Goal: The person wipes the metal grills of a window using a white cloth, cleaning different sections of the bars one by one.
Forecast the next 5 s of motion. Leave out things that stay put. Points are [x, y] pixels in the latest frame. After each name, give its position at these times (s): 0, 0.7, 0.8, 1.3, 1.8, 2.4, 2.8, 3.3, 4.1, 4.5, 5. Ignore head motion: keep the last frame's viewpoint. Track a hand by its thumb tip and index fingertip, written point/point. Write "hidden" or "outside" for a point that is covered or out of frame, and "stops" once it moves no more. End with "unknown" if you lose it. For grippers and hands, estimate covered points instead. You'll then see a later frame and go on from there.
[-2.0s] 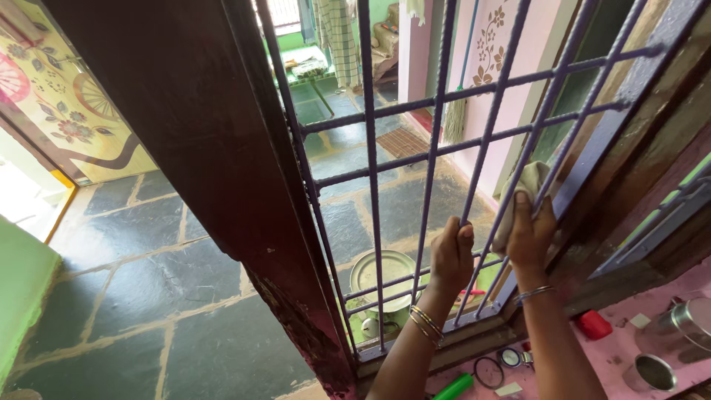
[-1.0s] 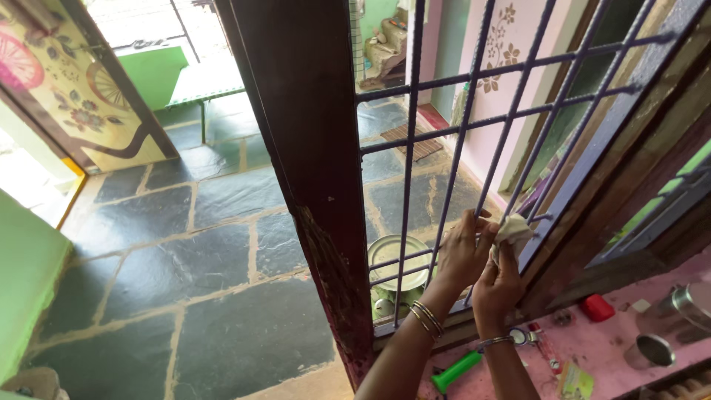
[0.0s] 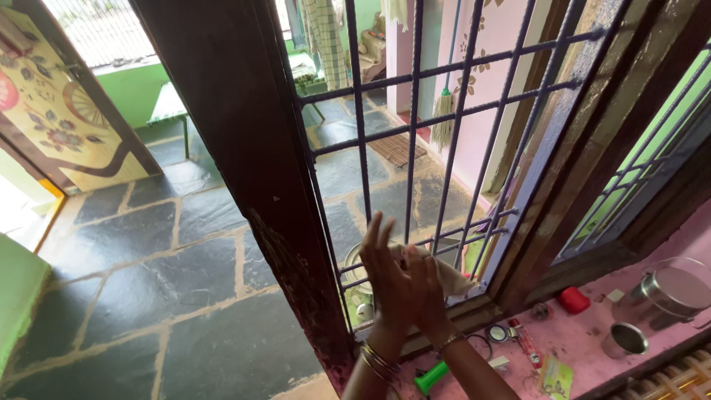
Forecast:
white cloth: [444, 274] [404, 220] [404, 230] [407, 230] [395, 188] [392, 229] [391, 222] [390, 239] [415, 230] [410, 231] [424, 228]
left hand: [410, 250]/[391, 226] [386, 245]/[365, 221] [389, 246]/[367, 222] [379, 226]/[378, 207] [385, 231]/[371, 214] [375, 235]/[370, 217] [380, 242]/[367, 219] [379, 238]/[365, 214] [402, 254]/[388, 231] [419, 232]/[401, 221] [425, 238]/[406, 226]
right hand: [399, 276]/[399, 258] [386, 248]/[395, 226] [393, 257]/[398, 237] [403, 237]/[414, 222] [407, 149]/[398, 147] [395, 212]/[398, 214] [400, 178]/[395, 175] [399, 223]/[404, 215] [412, 256]/[417, 233] [403, 247]/[406, 235] [417, 271]/[418, 240]

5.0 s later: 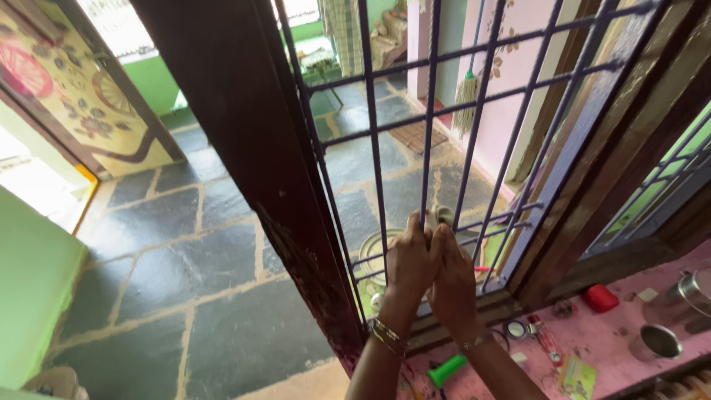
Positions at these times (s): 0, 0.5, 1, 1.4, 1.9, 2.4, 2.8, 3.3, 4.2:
white cloth: [440, 220] [431, 223] [436, 224] [431, 238] [400, 219] [410, 224] [390, 233] [391, 246] [407, 239]
left hand: [441, 230]/[421, 217] [441, 221]/[411, 201] [443, 233]/[421, 216] [431, 248]/[407, 219] [405, 247]/[390, 221] [397, 236]/[391, 229] [393, 230]/[383, 219] [395, 239]/[388, 227] [402, 238]/[389, 226]
right hand: [431, 264]/[433, 232] [418, 244]/[420, 228] [430, 264]/[430, 234] [418, 287]/[427, 261] [389, 248]/[390, 243] [391, 268]/[397, 236] [380, 255]/[386, 238] [380, 257]/[388, 239] [389, 286]/[398, 257]

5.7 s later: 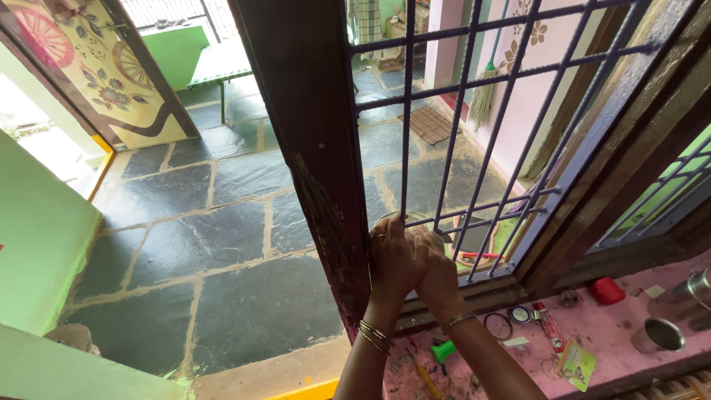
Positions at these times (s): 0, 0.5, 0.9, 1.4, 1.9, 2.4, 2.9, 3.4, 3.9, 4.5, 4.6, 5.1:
white cloth: [413, 230] [435, 252] [460, 241] [470, 235] [469, 237] [466, 236] [466, 242] [459, 240] [500, 226] [500, 225] [501, 225] [492, 233]
left hand: [416, 238]/[400, 213] [430, 265]/[435, 244] [438, 250]/[439, 243] [456, 266]/[444, 220] [468, 244]/[455, 226] [460, 261]/[450, 219] [459, 247]/[453, 228] [460, 273]/[459, 240] [494, 253]/[489, 222] [493, 252]/[479, 206] [496, 245]/[483, 203] [488, 259]/[481, 232]
right hand: [410, 254]/[411, 230] [450, 268]/[443, 249] [487, 245]/[491, 237] [456, 258]/[470, 224] [465, 249]/[475, 224] [472, 254]/[472, 223] [468, 242]/[471, 223] [471, 279]/[477, 245] [515, 233]/[538, 215] [495, 234]/[498, 213] [497, 228]/[499, 218] [496, 235]/[506, 211]

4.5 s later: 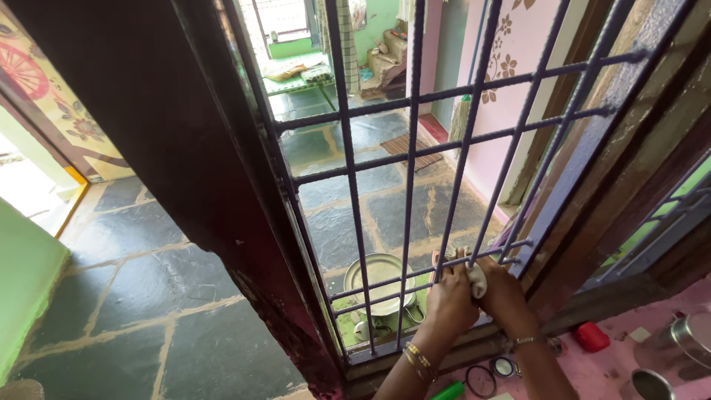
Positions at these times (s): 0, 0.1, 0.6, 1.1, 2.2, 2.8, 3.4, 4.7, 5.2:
white cloth: [475, 277] [476, 277] [466, 287] [443, 327] [442, 295] [449, 292] [443, 316] [408, 317] [412, 310]
left hand: [469, 308]/[453, 255] [471, 299]/[457, 254] [463, 316]/[455, 286] [438, 340]/[420, 311] [434, 301]/[433, 294] [442, 291]/[442, 298] [439, 315]/[431, 313] [394, 320]/[389, 308] [407, 312]/[404, 309]
right hand: [471, 287]/[474, 263] [472, 280]/[475, 269] [470, 289]/[480, 264] [467, 338]/[474, 313] [450, 286]/[449, 285] [454, 286]/[456, 283] [440, 298]/[446, 294] [427, 306]/[440, 288] [419, 301]/[444, 280]

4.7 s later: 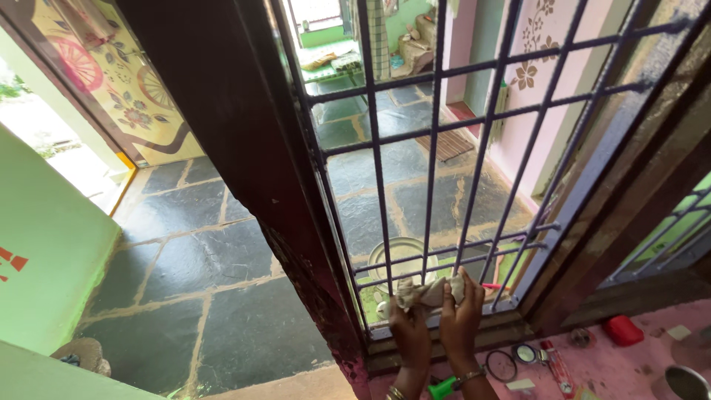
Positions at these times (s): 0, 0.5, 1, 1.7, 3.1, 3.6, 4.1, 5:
white cloth: [429, 294] [434, 290] [436, 297] [431, 320] [401, 320] [400, 298] [400, 313] [399, 312]
left hand: [415, 296]/[411, 286] [428, 292]/[426, 290] [428, 297]/[429, 299] [426, 316]/[422, 308] [395, 313]/[391, 309] [395, 298]/[389, 294] [397, 311]/[395, 317] [398, 304]/[395, 310]
right hand: [449, 284]/[462, 268] [441, 281]/[467, 262] [440, 287]/[446, 279] [432, 302]/[443, 293] [401, 304]/[407, 300] [406, 291]/[409, 289] [402, 308]/[407, 306] [401, 305]/[407, 301]

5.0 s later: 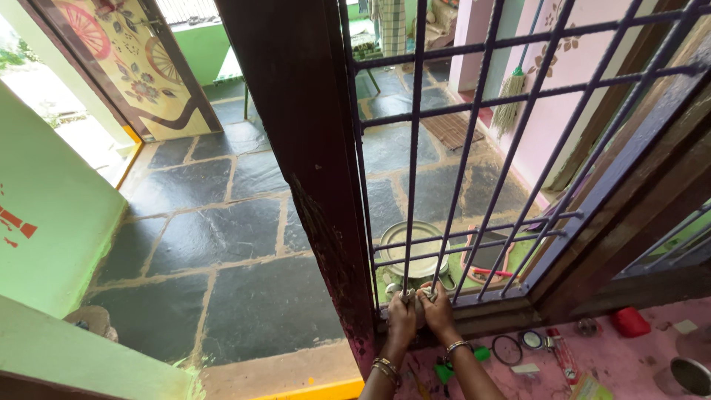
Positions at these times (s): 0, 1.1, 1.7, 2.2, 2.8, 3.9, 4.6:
white cloth: [413, 294] [439, 317] [443, 160] [436, 221] [435, 176] [436, 214] [437, 215]
left hand: [414, 286]/[410, 292] [423, 300]/[408, 299] [438, 177]/[409, 151] [422, 213]/[423, 217] [418, 166]/[421, 173] [418, 209]/[419, 211] [418, 210]/[420, 215]
right hand: [415, 287]/[421, 284] [454, 288]/[459, 291] [461, 151]/[494, 126] [445, 207]/[450, 202] [450, 156]/[449, 166] [445, 199]/[442, 202] [446, 200]/[442, 204]

